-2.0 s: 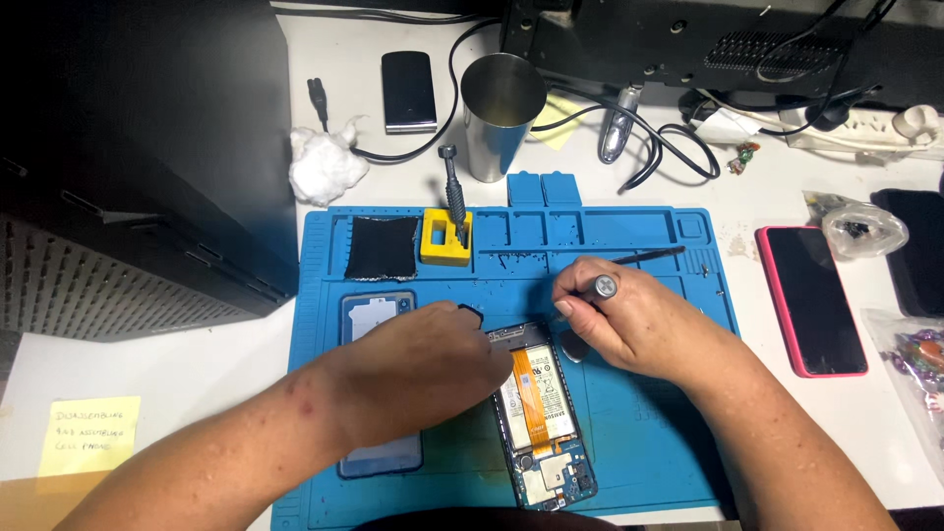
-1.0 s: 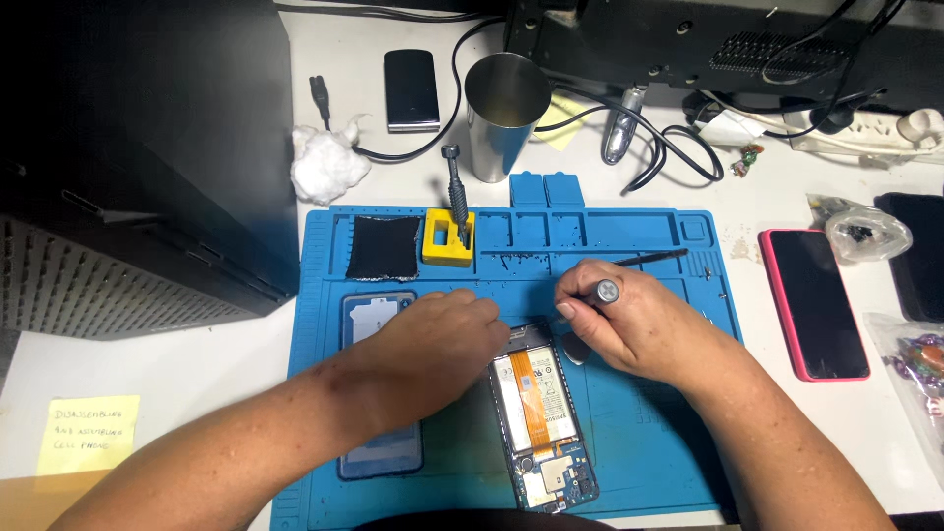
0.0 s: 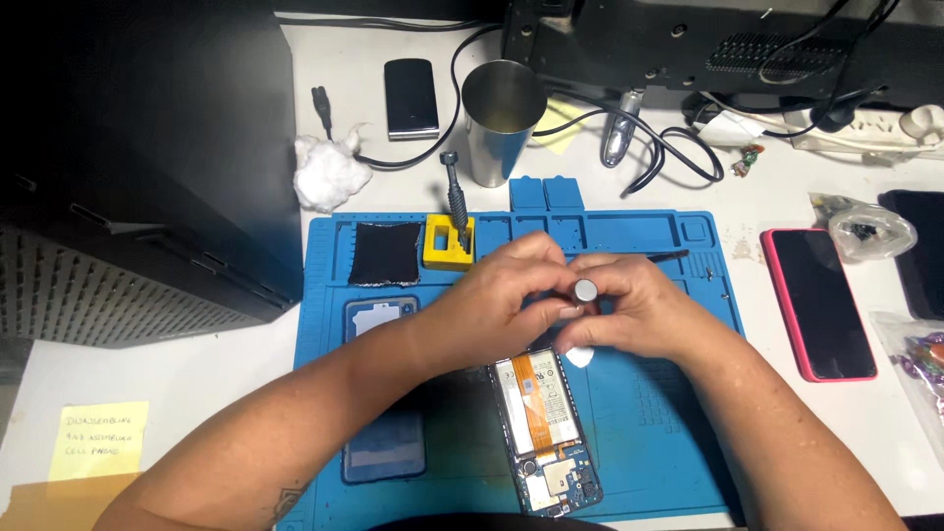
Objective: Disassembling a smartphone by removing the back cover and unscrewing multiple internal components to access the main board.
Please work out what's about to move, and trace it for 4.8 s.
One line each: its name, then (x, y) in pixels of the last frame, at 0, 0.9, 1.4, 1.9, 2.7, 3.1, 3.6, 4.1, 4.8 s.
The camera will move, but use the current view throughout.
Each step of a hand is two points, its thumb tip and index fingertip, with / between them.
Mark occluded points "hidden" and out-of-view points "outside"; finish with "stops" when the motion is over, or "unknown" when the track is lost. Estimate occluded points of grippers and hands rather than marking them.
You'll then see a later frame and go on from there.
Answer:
gray precision screwdriver with silver cap: (580, 298) (558, 303) (557, 301) (585, 294) (629, 273) (604, 294) (592, 315) (587, 322) (587, 334)
left hand: (575, 304)/(584, 299) (579, 327)/(560, 302) (581, 326)/(556, 305) (536, 320)/(546, 318) (566, 307)/(561, 321) (545, 311)/(545, 319) (537, 335)/(542, 333) (531, 332)/(543, 327) (592, 354)/(584, 339)
right hand: (551, 346)/(571, 319) (547, 334)/(562, 314) (547, 332)/(558, 319) (565, 331)/(559, 303) (607, 311)/(600, 279) (586, 326)/(577, 301) (573, 341)/(561, 319) (564, 348)/(553, 327) (565, 357)/(572, 352)

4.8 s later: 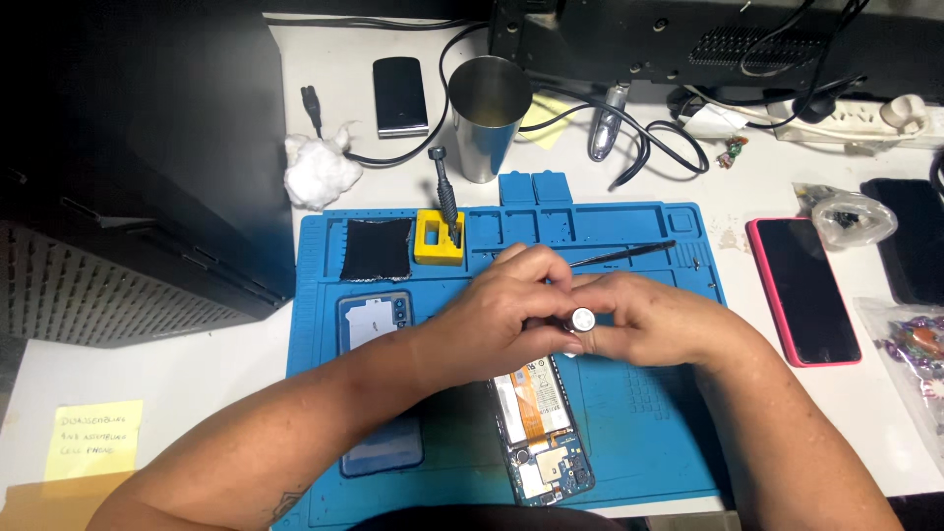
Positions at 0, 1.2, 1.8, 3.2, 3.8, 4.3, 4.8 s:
gray precision screwdriver with silver cap: (575, 323) (557, 312) (577, 302) (622, 281) (562, 295) (555, 295) (539, 300)
left hand: (580, 341)/(572, 328) (569, 334)/(553, 318) (560, 320)/(561, 292) (554, 309)/(547, 319) (505, 324)/(500, 328) (506, 322)/(506, 332) (490, 291)/(499, 291)
right hand: (554, 346)/(561, 341) (536, 351)/(544, 323) (550, 339)/(543, 316) (589, 318)/(585, 295) (532, 325)/(527, 305) (524, 322)/(521, 302) (510, 321)/(513, 308)

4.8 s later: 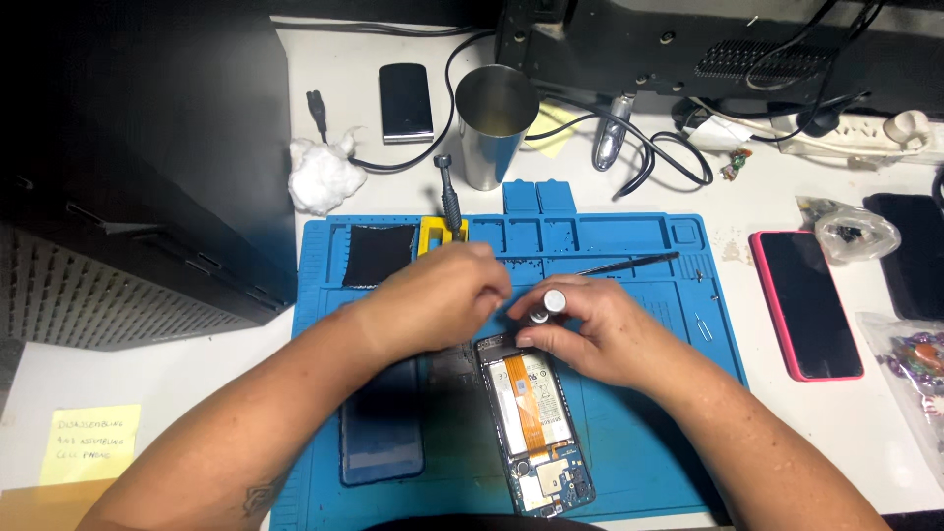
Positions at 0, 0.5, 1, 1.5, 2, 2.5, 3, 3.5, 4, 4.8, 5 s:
gray precision screwdriver with silver cap: (543, 310) (533, 303) (544, 310) (530, 303) (558, 298) (583, 287) (589, 284) (569, 302) (563, 308) (616, 282) (615, 281)
left hand: (493, 299)/(502, 300) (548, 327)/(530, 309) (538, 327)/(550, 307) (535, 322)/(530, 311) (501, 316)/(499, 326) (511, 322)/(511, 336) (522, 326)/(515, 332) (518, 324)/(509, 332) (511, 328)/(508, 334) (548, 318)/(542, 326) (542, 310)/(538, 322)
right hand: (513, 331)/(517, 317) (513, 344)/(525, 330) (524, 340)/(522, 329) (515, 336)/(521, 330) (536, 334)/(524, 310) (554, 320)/(542, 292) (562, 312)/(551, 285) (559, 347)/(544, 321) (555, 348)/(541, 327) (594, 318)/(584, 302) (590, 315)/(579, 299)

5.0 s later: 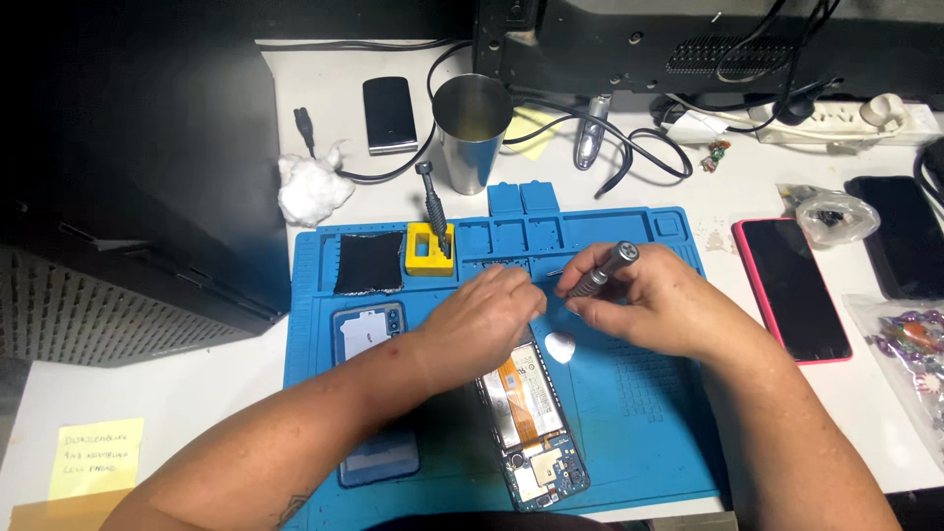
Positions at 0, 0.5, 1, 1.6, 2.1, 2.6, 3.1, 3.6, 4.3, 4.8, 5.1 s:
gray precision screwdriver with silver cap: (597, 276) (537, 304) (532, 315) (532, 315) (527, 321) (522, 329) (519, 320) (510, 327) (492, 339) (522, 329) (531, 323)
left hand: (530, 308)/(528, 320) (492, 353)/(489, 357) (493, 348)/(489, 363) (491, 347)/(487, 366) (490, 344)/(495, 349) (525, 344)/(526, 332) (529, 348)/(522, 326) (536, 356)/(522, 324) (536, 349)/(542, 320) (529, 349)/(521, 326) (524, 337)/(534, 322)
right hand: (576, 310)/(564, 295) (522, 335)/(514, 316) (514, 340)/(504, 321) (514, 344)/(504, 323) (507, 344)/(496, 326) (506, 358)/(506, 352) (506, 349)/(511, 341) (511, 357)/(521, 337) (510, 362)/(509, 339) (501, 362)/(506, 341) (516, 353)/(526, 349)

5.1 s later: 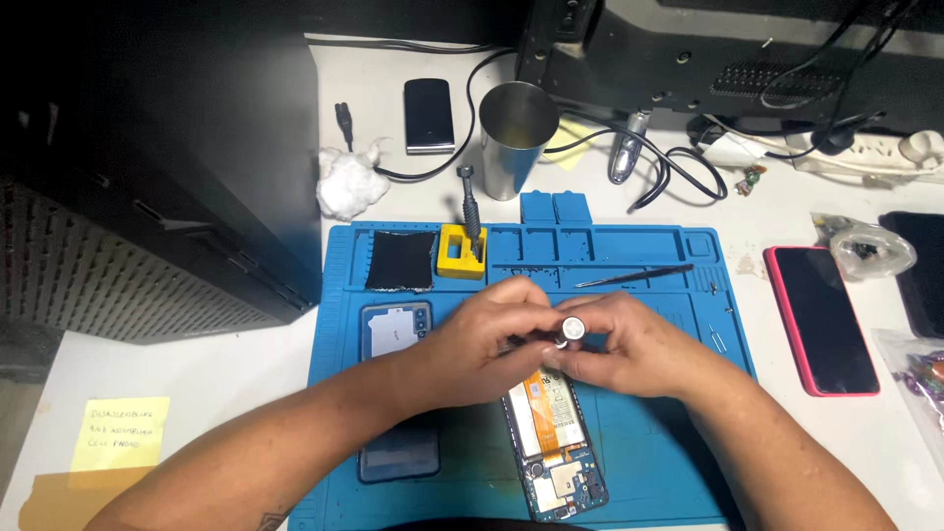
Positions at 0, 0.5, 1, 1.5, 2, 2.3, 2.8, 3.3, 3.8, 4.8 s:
gray precision screwdriver with silver cap: (565, 335) (577, 324) (597, 312) (589, 317) (624, 284) (621, 286) (557, 311) (551, 313) (538, 318) (524, 322)
left hand: (559, 349)/(569, 334) (536, 337)/(538, 326) (538, 339)/(536, 353) (536, 349)/(532, 355) (567, 337)/(558, 341) (555, 320)/(558, 328) (497, 354)/(504, 339) (502, 364)/(501, 348) (528, 330)/(544, 317) (544, 341)/(523, 326)
right hand: (546, 364)/(557, 360) (561, 351)/(548, 331) (577, 341)/(562, 323) (576, 350)/(560, 333) (602, 312)/(593, 293) (596, 314)/(587, 289) (533, 331)/(525, 307) (527, 331)/(522, 312) (518, 340)/(516, 335) (515, 342)/(530, 323)

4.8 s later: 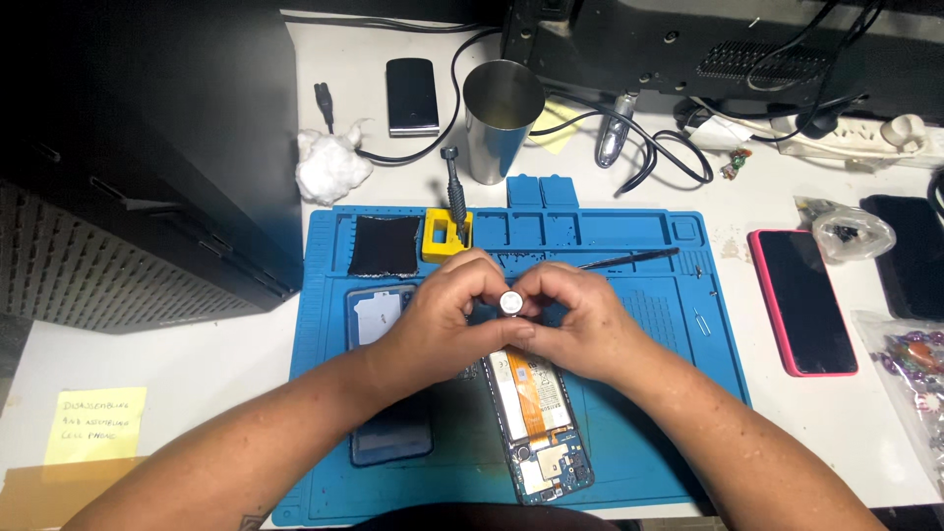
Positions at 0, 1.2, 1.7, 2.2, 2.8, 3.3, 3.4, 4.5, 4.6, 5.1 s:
gray precision screwdriver with silver cap: (510, 307) (539, 290) (568, 278) (563, 282) (542, 298) (541, 299) (541, 301) (523, 300) stops
left hand: (530, 326)/(508, 311) (515, 299)/(511, 290) (499, 319)/(500, 323) (507, 315)/(502, 324) (496, 324)/(489, 333) (492, 324)/(483, 337) (492, 325)/(484, 336) (520, 319)/(530, 297) (521, 325)/(520, 301) (524, 323)/(521, 307)
right hand: (501, 327)/(517, 308) (513, 318)/(507, 292) (540, 302)/(538, 271) (540, 308)/(535, 278) (522, 319)/(512, 293) (521, 322)/(508, 296) (521, 324)/(508, 298) (507, 335)/(506, 269) (502, 332)/(507, 280) (500, 333)/(496, 305)

